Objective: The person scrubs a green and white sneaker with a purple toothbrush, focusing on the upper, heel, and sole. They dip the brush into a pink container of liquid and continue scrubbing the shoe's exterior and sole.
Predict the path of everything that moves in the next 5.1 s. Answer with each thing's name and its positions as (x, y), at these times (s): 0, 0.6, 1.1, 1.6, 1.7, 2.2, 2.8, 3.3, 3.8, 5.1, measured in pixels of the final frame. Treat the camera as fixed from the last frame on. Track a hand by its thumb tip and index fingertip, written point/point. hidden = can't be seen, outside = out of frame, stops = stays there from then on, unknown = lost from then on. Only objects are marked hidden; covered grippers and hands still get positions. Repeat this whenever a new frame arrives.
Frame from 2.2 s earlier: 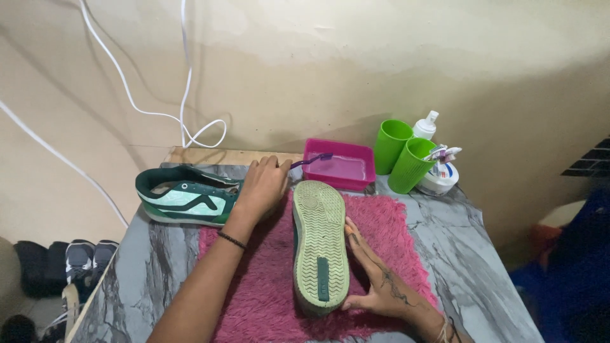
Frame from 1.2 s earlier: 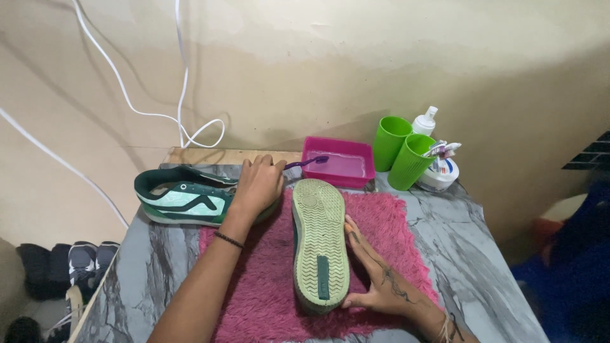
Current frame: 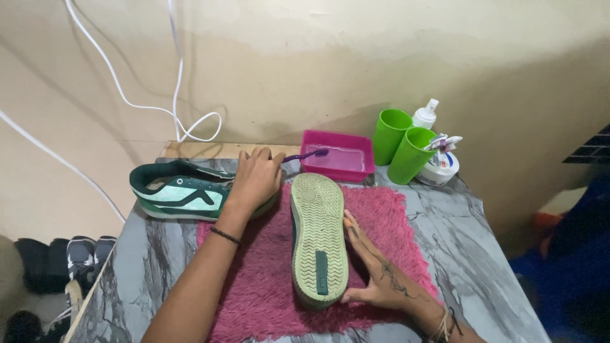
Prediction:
purple toothbrush: (303, 156) (302, 152) (302, 156) (302, 153) (302, 153) (311, 150) (293, 240) (294, 236) (294, 263) (294, 272)
left hand: (280, 169)/(281, 157) (280, 167)/(283, 150) (279, 168)/(280, 158) (279, 167)/(281, 156) (279, 166)/(280, 155) (279, 160)/(279, 165) (263, 220)/(257, 232) (260, 219)/(252, 233) (264, 237)/(251, 253) (258, 248)/(247, 260)

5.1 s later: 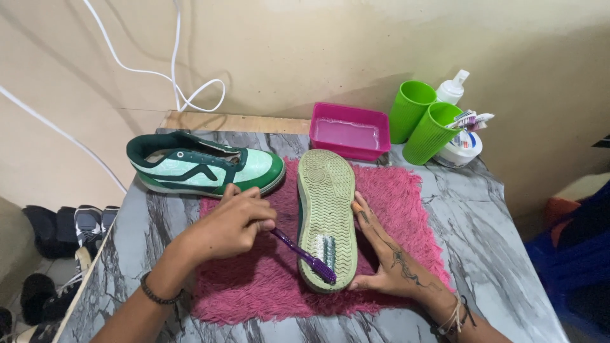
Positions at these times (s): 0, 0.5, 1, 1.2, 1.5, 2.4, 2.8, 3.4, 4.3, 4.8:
purple toothbrush: (300, 252) (295, 223) (300, 257) (300, 221) (299, 219) (312, 250) (313, 226) (319, 249) (314, 243) (312, 230)
left hand: (263, 226)/(251, 239) (251, 209)/(258, 223) (263, 236)/(250, 249) (257, 219)/(262, 230) (257, 206)/(256, 221) (269, 231)/(272, 243) (264, 223)/(279, 226) (273, 232)/(281, 239) (267, 227)/(274, 236) (264, 218)/(276, 224)

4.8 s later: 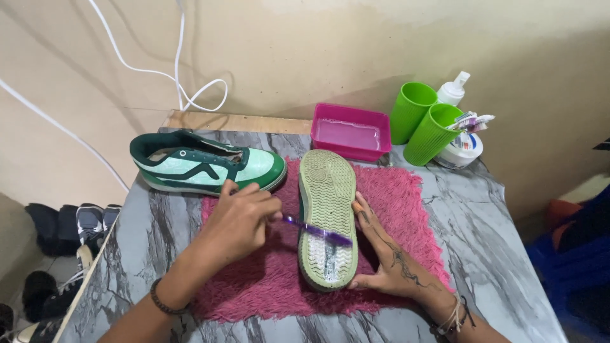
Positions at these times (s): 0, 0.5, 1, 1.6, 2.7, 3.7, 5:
purple toothbrush: (313, 230) (307, 262) (293, 230) (289, 242) (317, 222) (323, 246) (303, 258)
left hand: (265, 217)/(277, 223) (263, 241)/(269, 256) (248, 223)/(249, 236) (255, 227)/(248, 245) (267, 218)/(282, 221) (276, 228)/(283, 238) (269, 236)/(259, 252)

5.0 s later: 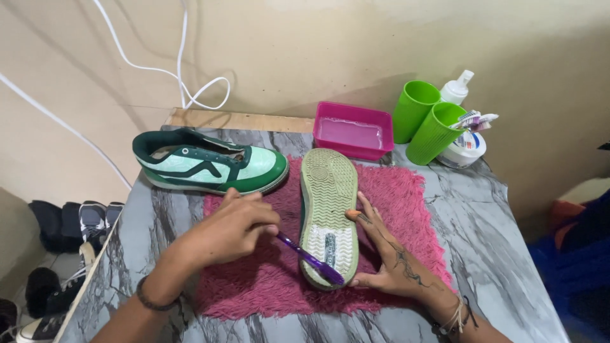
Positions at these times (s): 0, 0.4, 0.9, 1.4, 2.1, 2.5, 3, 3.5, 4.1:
purple toothbrush: (306, 255) (307, 260) (282, 243) (281, 217) (287, 235) (290, 216) (295, 237) (297, 213) (292, 223)
left hand: (272, 234)/(262, 250) (274, 241)/(264, 255) (247, 222)/(240, 241) (235, 202)/(228, 214) (248, 224)/(242, 242) (244, 207)/(239, 223) (256, 233)/(239, 245) (256, 213)/(251, 232) (245, 223)/(237, 237)

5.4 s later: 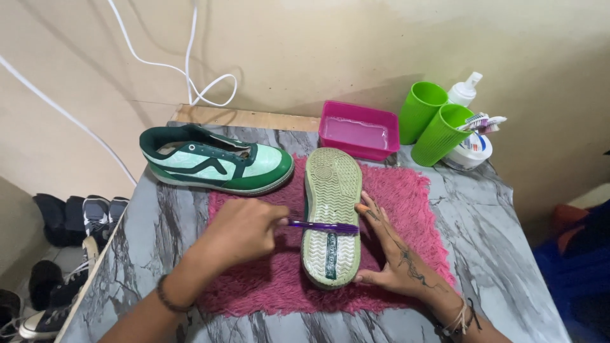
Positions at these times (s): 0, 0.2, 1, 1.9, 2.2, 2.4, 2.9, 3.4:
purple toothbrush: (319, 226) (309, 224) (305, 223) (318, 224) (313, 224) (301, 222) (301, 218) (313, 214)
left hand: (267, 226)/(274, 239) (259, 227)/(262, 239) (254, 231)/(263, 238) (262, 223)/(276, 230) (257, 230)/(270, 241) (252, 225)/(256, 244) (259, 214)/(246, 229) (274, 209)/(266, 224)

